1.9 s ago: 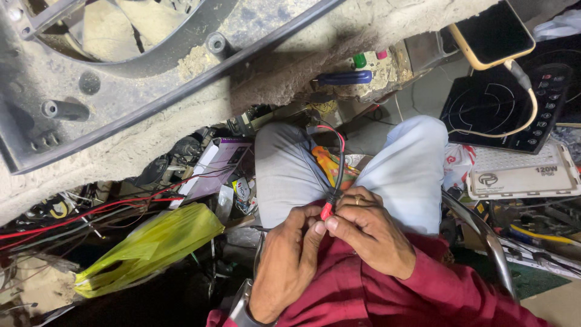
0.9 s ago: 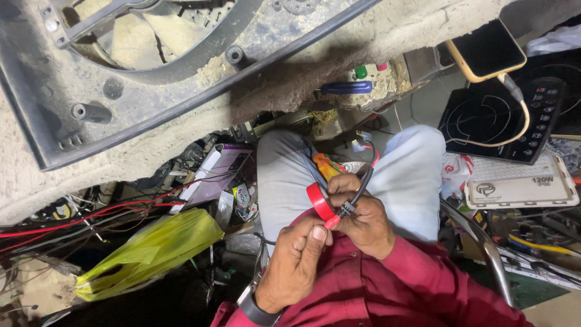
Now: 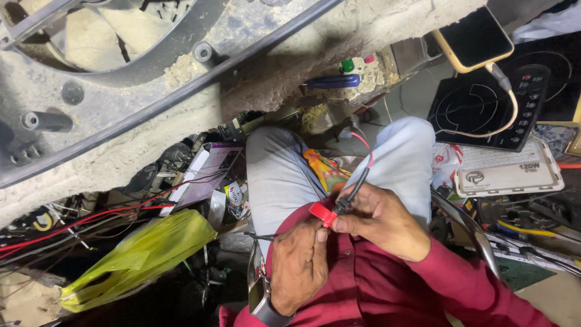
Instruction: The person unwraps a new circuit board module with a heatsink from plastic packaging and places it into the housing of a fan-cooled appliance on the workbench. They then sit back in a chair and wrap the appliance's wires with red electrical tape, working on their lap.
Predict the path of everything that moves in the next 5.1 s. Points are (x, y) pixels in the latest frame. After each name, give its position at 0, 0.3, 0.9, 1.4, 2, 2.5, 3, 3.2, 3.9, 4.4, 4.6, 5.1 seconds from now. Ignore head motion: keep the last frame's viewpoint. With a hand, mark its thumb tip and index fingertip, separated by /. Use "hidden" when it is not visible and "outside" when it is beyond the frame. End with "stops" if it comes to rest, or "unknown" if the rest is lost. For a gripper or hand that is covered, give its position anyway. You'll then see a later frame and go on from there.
red electrical tape roll: (323, 213) (321, 212) (334, 214) (328, 224) (360, 245) (351, 236) (341, 226) (336, 222) (313, 202) (320, 232) (340, 238) (336, 215)
black power cord with connectors: (342, 205) (344, 203) (339, 199) (342, 202) (346, 215) (348, 225) (352, 225) (351, 224) (335, 209) (347, 215) (342, 209) (339, 200)
left hand: (322, 229)/(323, 224) (328, 229)/(329, 226) (324, 226)/(323, 220) (328, 230)/(327, 227) (334, 232)/(335, 226) (332, 238)/(329, 236) (331, 234)/(334, 247) (329, 234)/(333, 249) (324, 223)/(328, 225) (331, 231)/(336, 233) (323, 229)/(330, 219) (326, 219)/(322, 216)
right hand: (337, 222)/(331, 193) (350, 221)/(322, 191) (342, 230)/(339, 208) (348, 218)/(322, 185) (345, 233)/(339, 241) (344, 243)/(348, 259) (344, 244)/(342, 236) (347, 240)/(338, 227) (330, 213)/(325, 199) (342, 223)/(324, 206) (365, 235)/(329, 209) (340, 225)/(343, 208)

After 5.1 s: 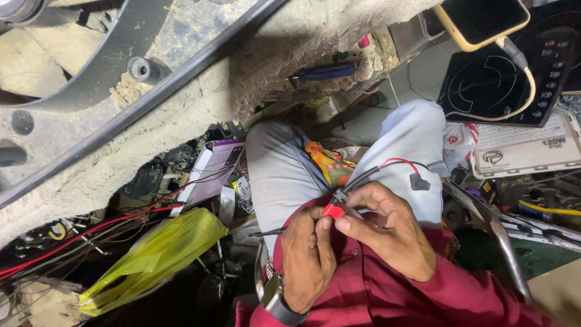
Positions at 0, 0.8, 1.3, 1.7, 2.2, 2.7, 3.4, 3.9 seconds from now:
red electrical tape roll: (337, 212) (332, 197) (325, 199) (320, 198) (348, 236) hidden hidden (308, 193)
black power cord with connectors: (340, 196) (339, 192) (346, 201) (340, 197) (347, 198) (322, 198) (303, 195) (323, 187)
left hand: (326, 217)/(323, 214) (323, 208)/(330, 217) (328, 217)/(338, 227) (328, 226)/(334, 227) (327, 215)/(332, 213) (325, 207)/(324, 206) (302, 202)/(312, 210) (312, 216)/(295, 186)
right hand: (342, 223)/(344, 204) (341, 211)/(337, 207) (336, 205)/(333, 188) (334, 214)/(322, 196) (326, 215)/(322, 194) (327, 224)/(338, 215) (317, 214)/(327, 223) (321, 201)/(315, 197)

